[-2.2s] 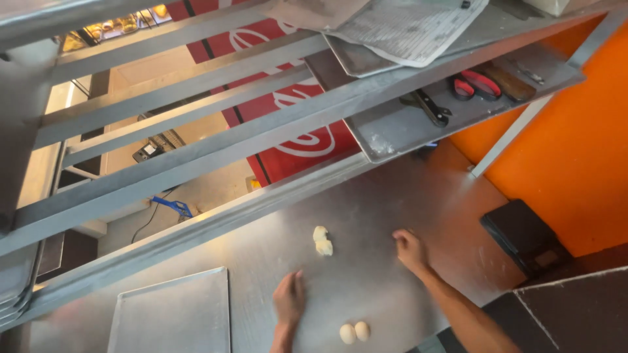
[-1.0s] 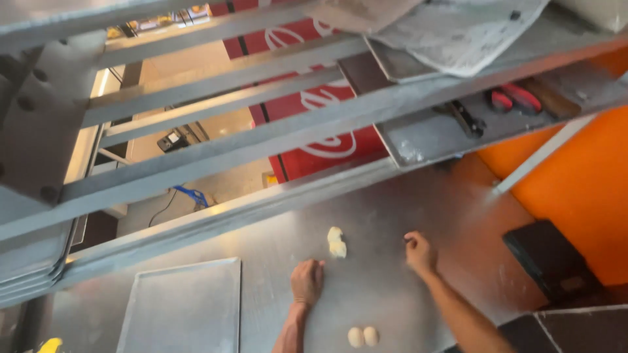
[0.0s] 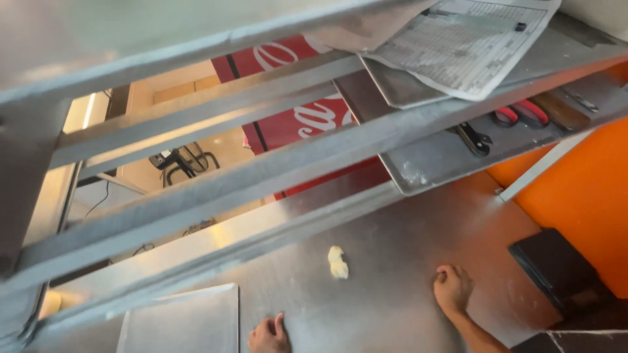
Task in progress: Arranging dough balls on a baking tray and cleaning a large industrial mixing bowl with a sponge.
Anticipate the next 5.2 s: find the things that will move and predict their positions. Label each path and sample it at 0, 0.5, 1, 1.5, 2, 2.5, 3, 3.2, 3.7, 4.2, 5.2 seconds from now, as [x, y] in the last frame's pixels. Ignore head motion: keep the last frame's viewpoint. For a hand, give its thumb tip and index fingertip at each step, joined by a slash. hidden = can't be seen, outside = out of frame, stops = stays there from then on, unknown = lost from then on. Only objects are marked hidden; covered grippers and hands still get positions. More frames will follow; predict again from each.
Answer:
dough ball: hidden hidden hidden hidden [315, 342] outside outside stops
dough ball: hidden hidden hidden hidden [398, 305] [395, 332] outside stops
dough ball: [336, 254] [336, 254] [336, 254] [336, 254] [336, 254] [336, 254] [336, 254] [364, 272] [452, 326] hidden hidden
left hand: [281, 314]/[275, 323] [314, 317]/[308, 325] [321, 310]/[320, 310] [289, 323]/[292, 330] [317, 344]/[325, 341] outside [335, 287]/[331, 272] [339, 267]/[341, 260] outside [302, 340]/[296, 324] [320, 313]/[317, 318]
right hand: [446, 277]/[438, 271] [422, 284]/[418, 286] [401, 289]/[397, 291] [426, 299]/[420, 300] [395, 308]/[398, 304] outside [349, 308]/[363, 271] [330, 277]/[344, 254] [453, 335]/[453, 320] [434, 294]/[436, 283] [430, 278]/[430, 273]

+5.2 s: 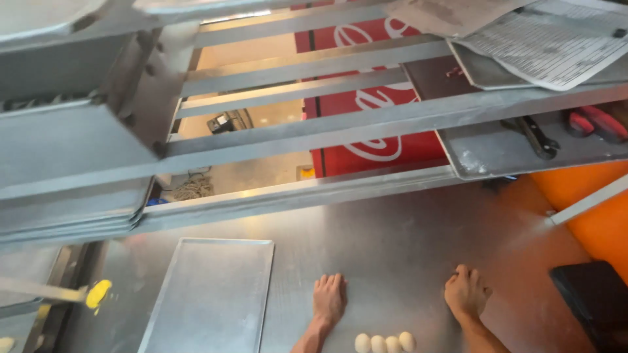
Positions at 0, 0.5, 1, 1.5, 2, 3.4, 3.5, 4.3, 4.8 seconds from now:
left hand: [346, 282]/[341, 286] [318, 291]/[318, 291] [338, 268]/[336, 271] [307, 296]/[306, 293] [336, 275]/[335, 279] [346, 262]/[342, 269] [355, 252]/[351, 258] [351, 276]/[351, 281] [356, 259]/[352, 266]
right hand: [457, 278]/[457, 273] [463, 286]/[460, 276] [461, 270]/[460, 265] [488, 304]/[477, 296] [460, 279]/[451, 280] [455, 257]/[449, 253] [453, 251]/[448, 247] [449, 272]/[445, 270] [427, 256]/[420, 254]

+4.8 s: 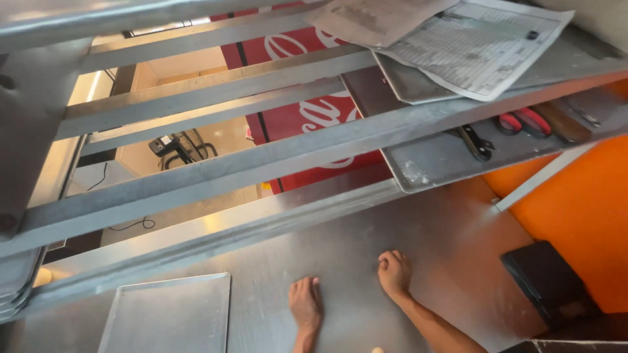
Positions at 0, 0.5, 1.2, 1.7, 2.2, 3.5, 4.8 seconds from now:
left hand: [317, 280]/[314, 288] [282, 302]/[278, 305] [290, 298]/[289, 298] [283, 298]/[280, 301] [273, 303]/[270, 305] outside outside
right hand: [388, 263]/[381, 263] [418, 275]/[409, 269] [394, 272]/[387, 270] [396, 278]/[389, 275] [400, 277]/[392, 272] outside/[386, 347] outside

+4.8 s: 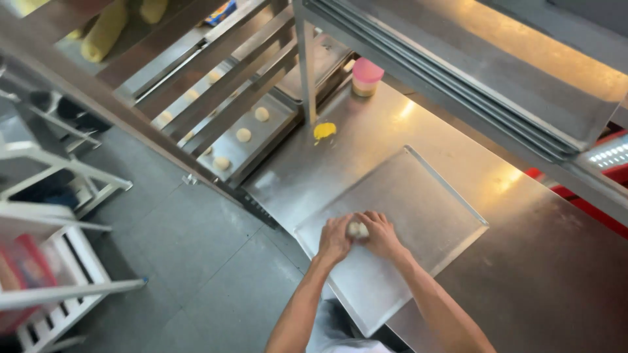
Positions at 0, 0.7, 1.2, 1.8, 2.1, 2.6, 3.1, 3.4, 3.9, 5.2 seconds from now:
metal baking tray: [391, 235] [391, 235] [391, 235] [391, 235] [391, 235] [391, 235] [382, 234] [383, 231] [360, 282] [290, 336]
dough ball: [362, 230] [403, 187] stops
dough ball: [353, 228] [378, 209] stops
dough ball: outside outside outside [378, 271] [389, 261] [409, 243] [406, 237] stops
dough ball: hidden hidden outside [430, 280] [405, 245] [442, 217] [435, 218] stops
left hand: [352, 237]/[353, 219] [372, 213]/[375, 202] outside/[485, 325] [388, 295]/[389, 277] [376, 276]/[382, 263] [406, 245]/[416, 240] [299, 233]/[291, 222] [301, 241]/[296, 230] [273, 333]/[284, 303] outside
right hand: [358, 241]/[354, 214] [398, 188]/[401, 175] outside/[530, 336] [430, 285]/[429, 266] [405, 258]/[409, 229] [441, 223]/[442, 208] [431, 230]/[449, 214] [388, 313]/[399, 308] outside [349, 287]/[355, 257]

